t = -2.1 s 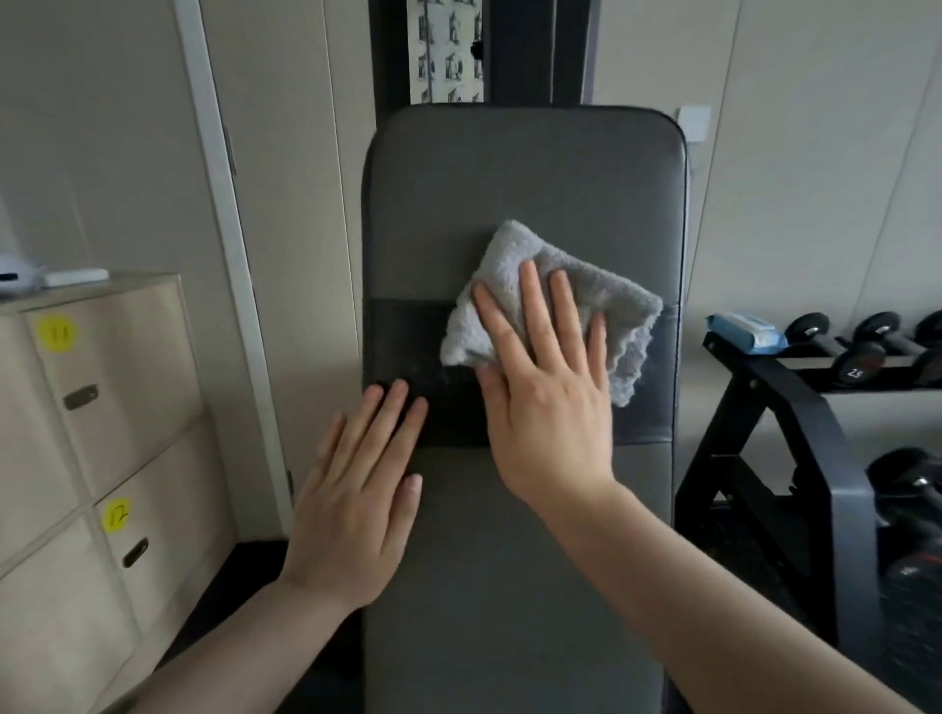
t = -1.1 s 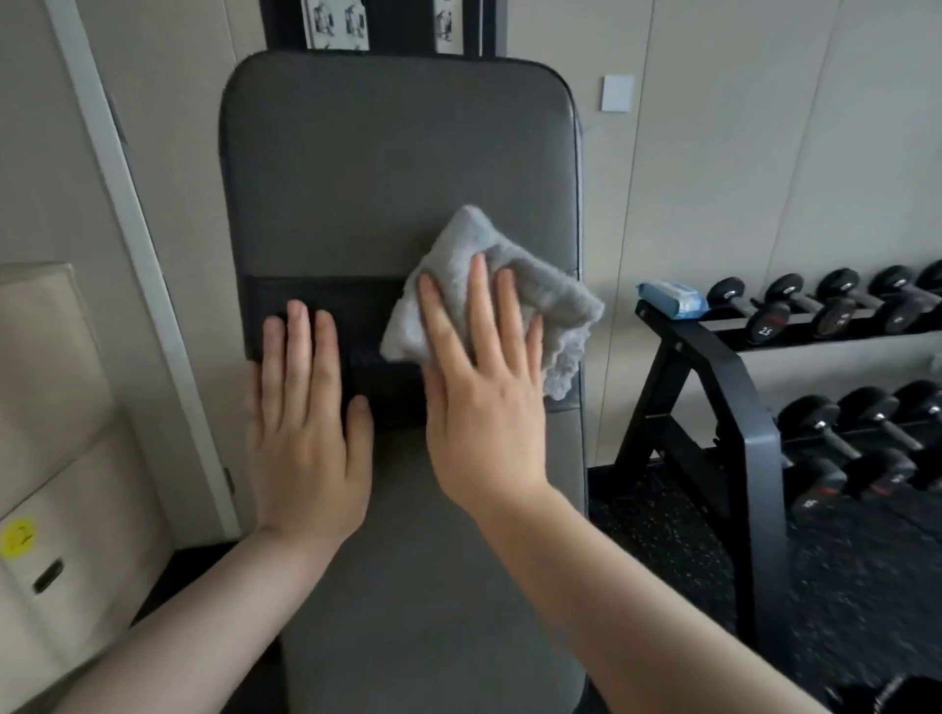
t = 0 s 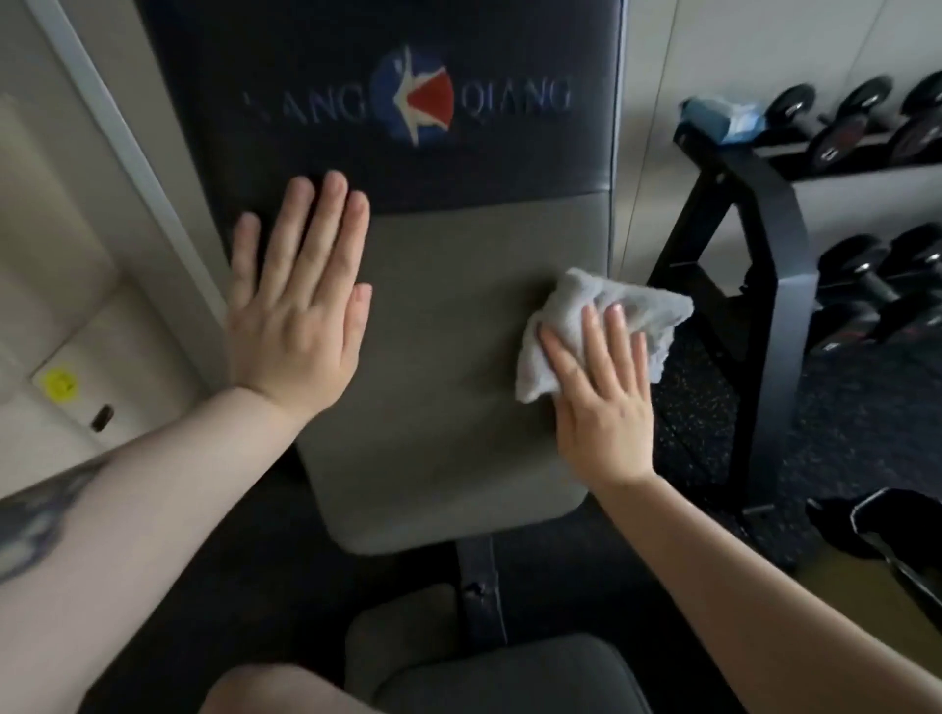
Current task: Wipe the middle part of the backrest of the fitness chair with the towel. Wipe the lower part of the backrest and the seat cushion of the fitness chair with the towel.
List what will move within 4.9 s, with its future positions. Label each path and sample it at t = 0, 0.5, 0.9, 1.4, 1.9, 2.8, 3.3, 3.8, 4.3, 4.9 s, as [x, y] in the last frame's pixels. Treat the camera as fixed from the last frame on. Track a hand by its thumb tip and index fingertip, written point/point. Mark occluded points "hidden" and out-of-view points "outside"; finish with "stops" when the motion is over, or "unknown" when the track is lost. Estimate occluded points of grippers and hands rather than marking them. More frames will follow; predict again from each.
gray towel: [601, 333] [433, 493] [426, 530] [402, 519] [536, 405] [559, 464] [551, 445] [540, 430] [539, 439] [502, 459]
left hand: [359, 277]/[346, 190] [349, 276]/[339, 202] [357, 388]/[332, 328] [354, 390]/[324, 329] [363, 386]/[321, 331] [362, 396]/[313, 343] [361, 400]/[314, 346] [368, 402]/[328, 346] [367, 437]/[352, 385] [346, 457]/[336, 405]
right hand: [562, 372]/[551, 319] [445, 535]/[378, 509] [449, 559]/[390, 558] [427, 551]/[369, 555] [507, 444]/[479, 399] [531, 486]/[513, 448] [497, 475]/[504, 433] [497, 472]/[481, 426] [520, 480]/[472, 446] [490, 491]/[434, 473]

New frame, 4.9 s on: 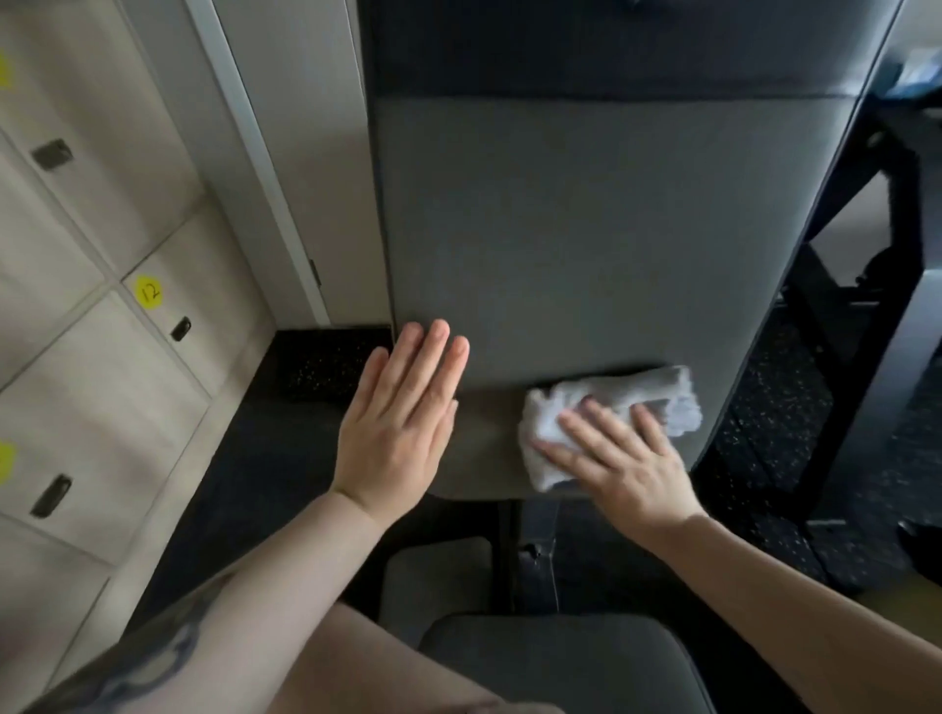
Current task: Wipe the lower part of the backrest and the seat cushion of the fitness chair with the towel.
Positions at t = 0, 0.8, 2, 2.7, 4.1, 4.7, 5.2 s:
gray towel: [608, 421] [641, 157] outside outside outside outside outside
left hand: [448, 392]/[454, 332] [464, 179]/[428, 67] outside outside outside outside outside
right hand: [585, 452]/[534, 423] [585, 233]/[532, 150] outside outside unknown

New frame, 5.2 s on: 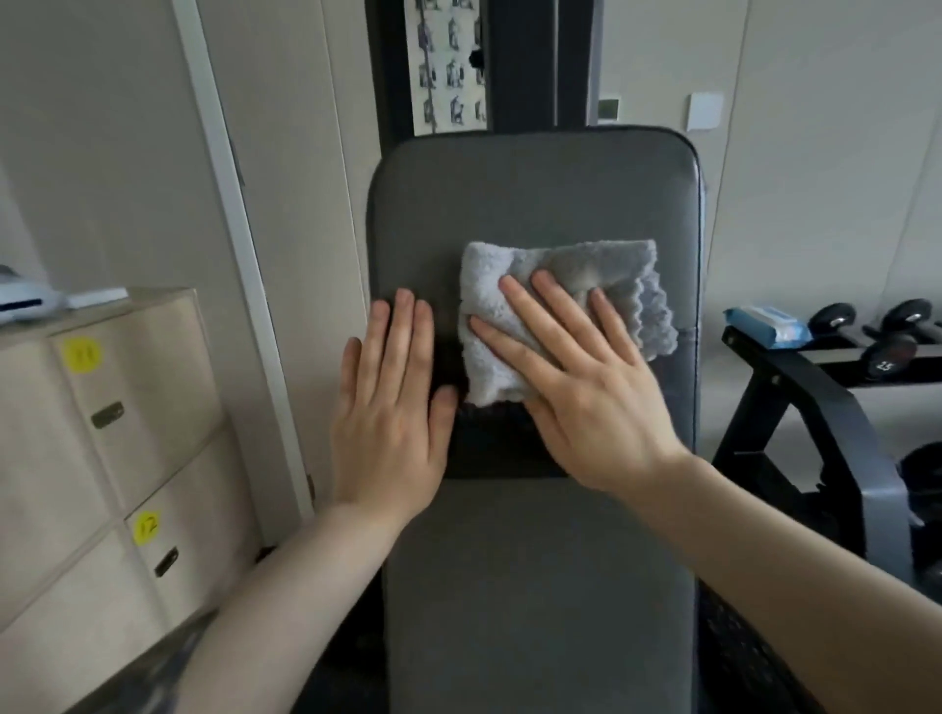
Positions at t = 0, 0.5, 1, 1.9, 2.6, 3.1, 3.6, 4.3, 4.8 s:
gray towel: [564, 315] [469, 144] [620, 205] [602, 543] outside [594, 713] [562, 487] [639, 339] [625, 624]
left hand: [439, 377]/[412, 302] [438, 377]/[418, 307] [441, 379]/[419, 308] [435, 391]/[400, 324] [454, 533]/[432, 466] [455, 532]/[429, 464] [457, 454]/[440, 377] [427, 364]/[388, 292] [459, 531]/[424, 464]
right hand: [527, 375]/[488, 308] [436, 212]/[387, 143] [561, 278]/[546, 201] [553, 589]/[533, 535] outside outside [533, 539]/[482, 492] [585, 393]/[581, 321] [602, 682]/[561, 605]

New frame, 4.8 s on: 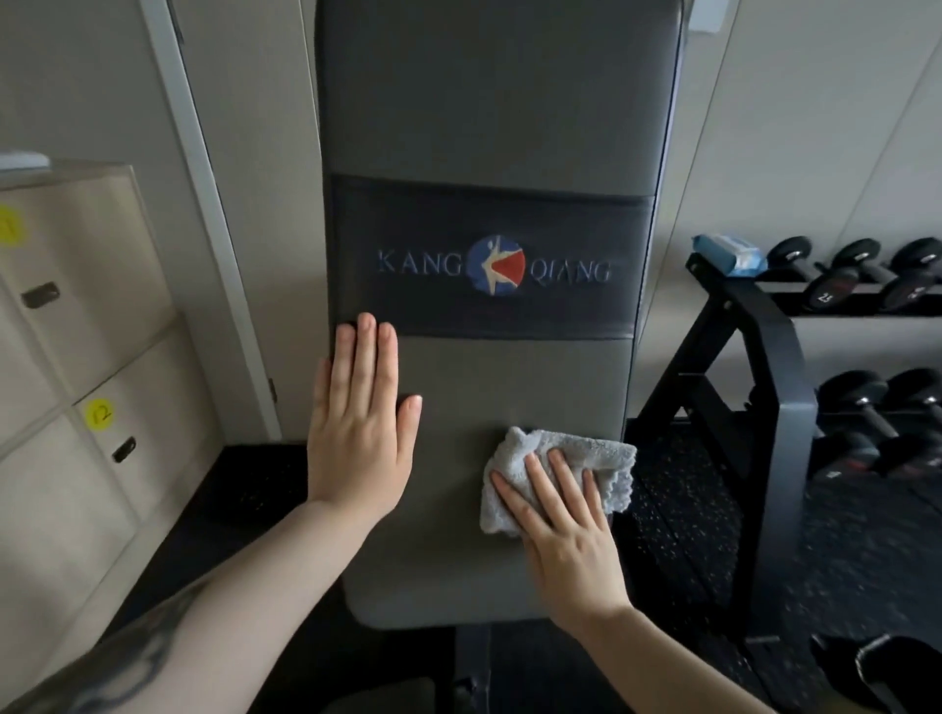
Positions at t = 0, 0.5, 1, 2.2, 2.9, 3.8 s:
gray towel: [556, 478] [545, 480] [521, 476] outside hidden hidden
left hand: [411, 391]/[378, 323] [388, 466]/[392, 380] [360, 489]/[374, 405] outside unknown
right hand: [532, 525]/[502, 461] [520, 533]/[496, 466] [481, 512]/[486, 450] outside unknown

